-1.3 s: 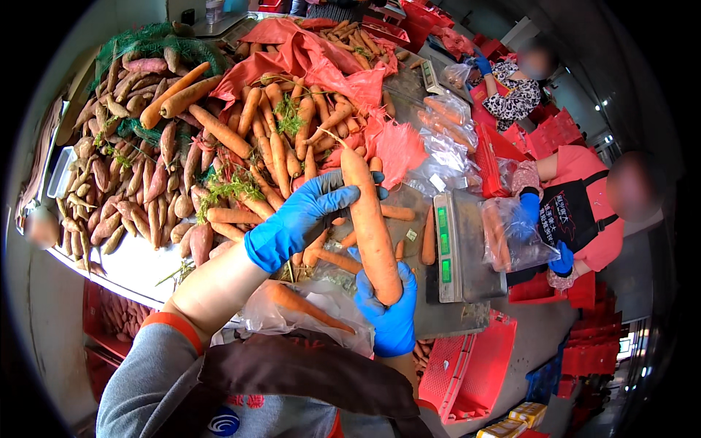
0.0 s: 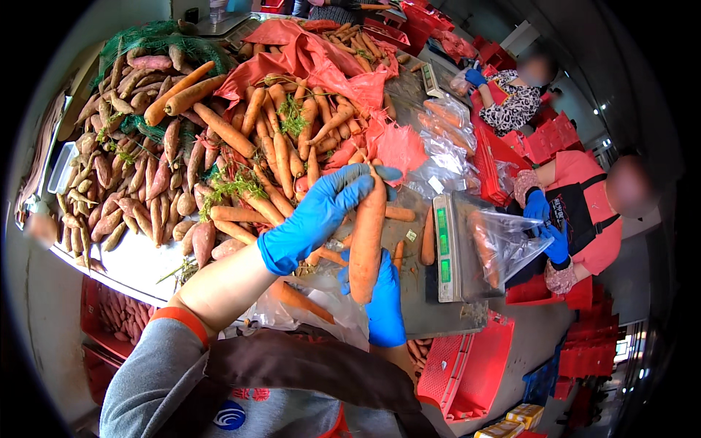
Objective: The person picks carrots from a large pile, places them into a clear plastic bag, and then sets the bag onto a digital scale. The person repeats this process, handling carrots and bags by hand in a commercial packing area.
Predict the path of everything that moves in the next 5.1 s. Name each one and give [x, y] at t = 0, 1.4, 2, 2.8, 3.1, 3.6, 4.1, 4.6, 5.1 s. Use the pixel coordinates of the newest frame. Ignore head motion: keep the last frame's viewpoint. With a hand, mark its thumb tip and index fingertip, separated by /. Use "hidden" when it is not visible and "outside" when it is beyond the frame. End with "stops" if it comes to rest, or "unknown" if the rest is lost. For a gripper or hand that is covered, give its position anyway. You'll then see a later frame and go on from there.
large thick carrot: [367, 235] [361, 240] [341, 233] [343, 241] [342, 239] [336, 239] [331, 240] [332, 239] [328, 233]
left hand: [376, 185]/[391, 176] [374, 218]/[373, 184] [343, 205]/[346, 175] [335, 220]/[344, 183] [336, 224]/[347, 188] [328, 230]/[337, 189] [325, 236]/[336, 202] [321, 233]/[332, 206] [301, 216]/[303, 215]
right hand: [379, 246]/[347, 254] [359, 270]/[350, 250] [340, 263]/[340, 241] [342, 273]/[336, 246] [340, 270]/[333, 248] [342, 277]/[334, 246] [330, 277]/[328, 248] [330, 278]/[334, 252] [325, 277]/[333, 253]

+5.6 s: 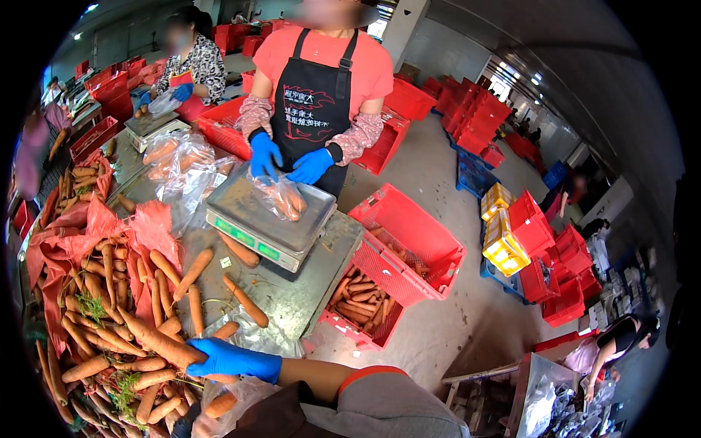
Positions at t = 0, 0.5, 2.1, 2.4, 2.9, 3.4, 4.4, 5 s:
large thick carrot: [166, 345] [193, 332] [238, 363] [239, 364] [233, 366] [243, 368] [241, 363] [237, 366]
clear plastic bag with carrot: [228, 403] [221, 410] [219, 388] [221, 387] [225, 387] [233, 386] [239, 381] [228, 377]
left hand: [196, 412]/[197, 409] [174, 432]/[175, 428] [159, 427]/[165, 398] [160, 425]/[165, 397] [169, 420]/[171, 394] [211, 393]/[195, 378] [206, 386]/[200, 377] [142, 417]/[143, 399]
right hand: [189, 372]/[185, 357] [193, 348]/[188, 348] [276, 367]/[266, 352] [267, 364]/[256, 351] [231, 379]/[213, 368] [233, 389]/[223, 378] [230, 383]/[213, 370] [234, 361]/[236, 346]

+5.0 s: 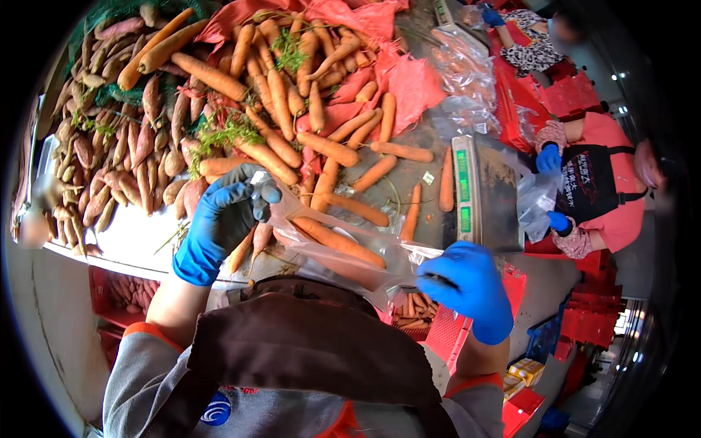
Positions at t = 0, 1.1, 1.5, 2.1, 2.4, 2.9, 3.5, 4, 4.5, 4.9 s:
large thick carrot: [337, 241] [414, 81] stops
clear plastic bag with carrot: [342, 250] [422, 73] stops
clear plastic bag: hidden [351, 249] [351, 249] [360, 235] [367, 247] [369, 241] [371, 200] [361, 191] [353, 200] [356, 197]
left hand: [241, 185]/[264, 173] [252, 215]/[268, 213] [284, 222]/[299, 222] [325, 237]/[328, 204] [353, 232]/[359, 223] [354, 244]/[369, 238] [297, 159]/[298, 161] [272, 146]/[272, 152] [270, 153]/[272, 159] [266, 141]/[267, 146]
right hand: [421, 281]/[434, 273] [358, 226]/[355, 210] [340, 239]/[363, 208] [390, 225]/[388, 215] [415, 221]/[407, 209] [396, 212]/[385, 200] [454, 207]/[443, 189] [419, 216]/[411, 199] [424, 226]/[413, 213] [442, 227]/[402, 200]

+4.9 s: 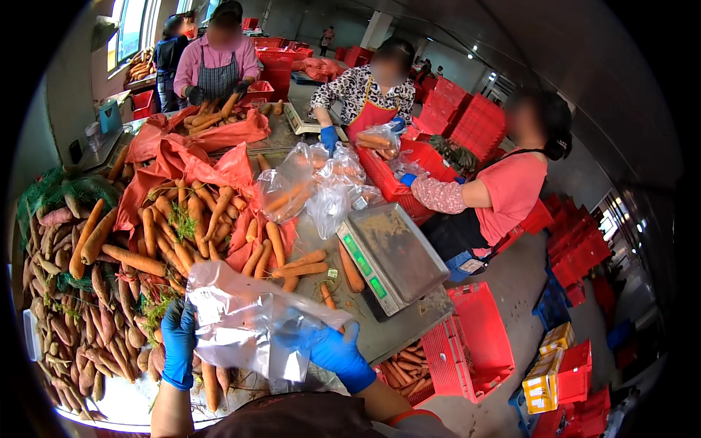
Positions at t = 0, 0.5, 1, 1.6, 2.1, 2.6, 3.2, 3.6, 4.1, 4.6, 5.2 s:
clear plastic bag: [261, 322] [269, 316] [275, 336] [270, 345] [268, 368] [273, 365] [253, 366] stops
long thick carrot: [135, 260] [135, 260] [135, 260] [135, 260] [135, 260] [135, 260] [144, 263] [146, 251] [190, 280] [196, 266] [188, 304]
left hand: [187, 306]/[190, 310] [186, 303]/[186, 297] [246, 342]/[241, 342] [271, 354]/[261, 326] [226, 381]/[225, 374] [238, 385]/[237, 371] [131, 252]/[127, 251] [149, 250]/[136, 236] [166, 258]/[168, 253] [177, 237]/[181, 235] [149, 261]/[158, 260]
right hand: [328, 313]/[291, 309] [314, 309]/[310, 316] [295, 317]/[293, 318] [273, 343]/[276, 342] [292, 305]/[289, 301] [196, 277]/[192, 246] [227, 295]/[208, 273] [220, 292]/[212, 271] [219, 309]/[225, 284] [219, 298]/[225, 277] [206, 333]/[206, 324]

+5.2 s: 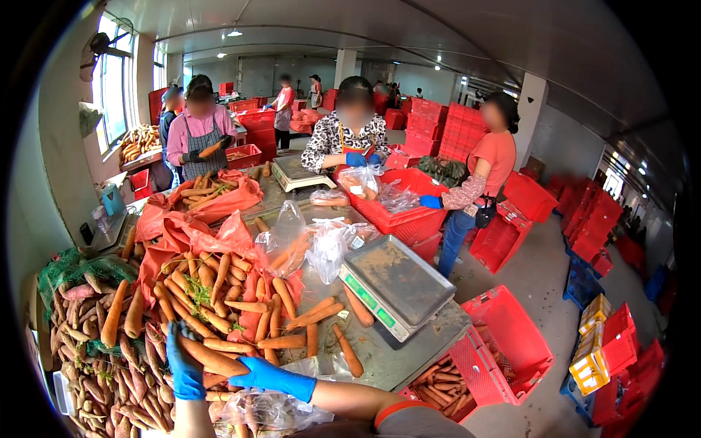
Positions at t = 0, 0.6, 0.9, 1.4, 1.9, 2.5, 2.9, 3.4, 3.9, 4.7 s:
clear plastic bag: [274, 410] [274, 410] [274, 410] [274, 410] [274, 410] [274, 410] [290, 412] [286, 399] [261, 371] [268, 377]
long thick carrot: [210, 357] [222, 366] [221, 362] [224, 363] [211, 351] [300, 308] [328, 367] [309, 352] [375, 316] [294, 380]
left hand: [171, 323]/[178, 321] [170, 332]/[177, 330] [166, 333]/[177, 328] [164, 339]/[176, 340] [207, 345]/[214, 338] [241, 370]/[241, 357] [289, 405]/[280, 386] [280, 380]/[277, 374] [243, 372]/[239, 364] [243, 376]/[249, 376]
right hand: [229, 379]/[229, 373] [244, 389]/[243, 381] [245, 386]/[246, 381] [252, 383]/[248, 371] [231, 379]/[233, 361] [303, 347]/[300, 341] [331, 391]/[321, 386] [312, 386]/[308, 376] [360, 343]/[353, 328] [319, 376]/[306, 361]

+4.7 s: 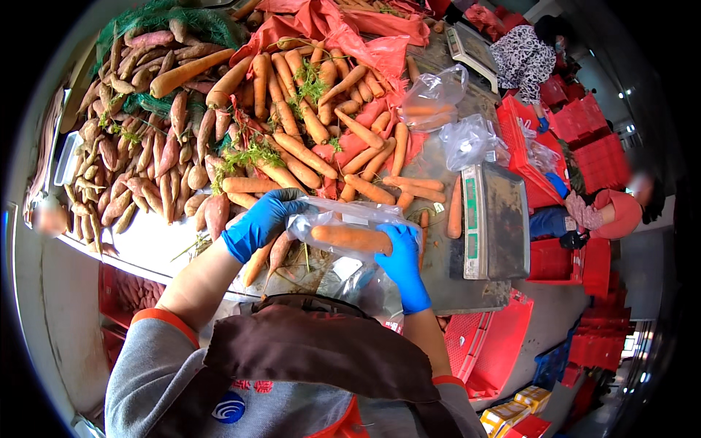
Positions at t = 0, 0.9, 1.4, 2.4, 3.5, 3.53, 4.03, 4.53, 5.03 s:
clear plastic bag: [345, 228] [368, 265] [328, 269] [328, 269] [328, 269] [328, 269] [328, 269] [282, 244] [340, 222]
long thick carrot: [353, 238] [347, 251] [273, 228] [278, 241] [320, 252] [320, 252] [325, 269] [344, 266] [398, 237]
flat clear plastic bag: [356, 283] hidden hidden [378, 191] [382, 179] stops
small knife: hidden hidden hidden [356, 288] [340, 236] [340, 236] [409, 235] hidden hidden
left hand: [309, 204]/[314, 208] [335, 269]/[340, 239] [281, 254]/[275, 223] [286, 268]/[283, 239] [318, 281]/[313, 253] [317, 282]/[313, 254] [321, 292]/[332, 264] [331, 272]/[340, 251] [293, 219]/[295, 191]
right hand: [379, 252]/[381, 228] [393, 257]/[394, 238] [374, 258]/[394, 230] [372, 270]/[376, 261] [353, 250]/[353, 243] [352, 250]/[353, 245] [401, 245]/[405, 232] [334, 278]/[344, 239] [414, 274]/[400, 264]

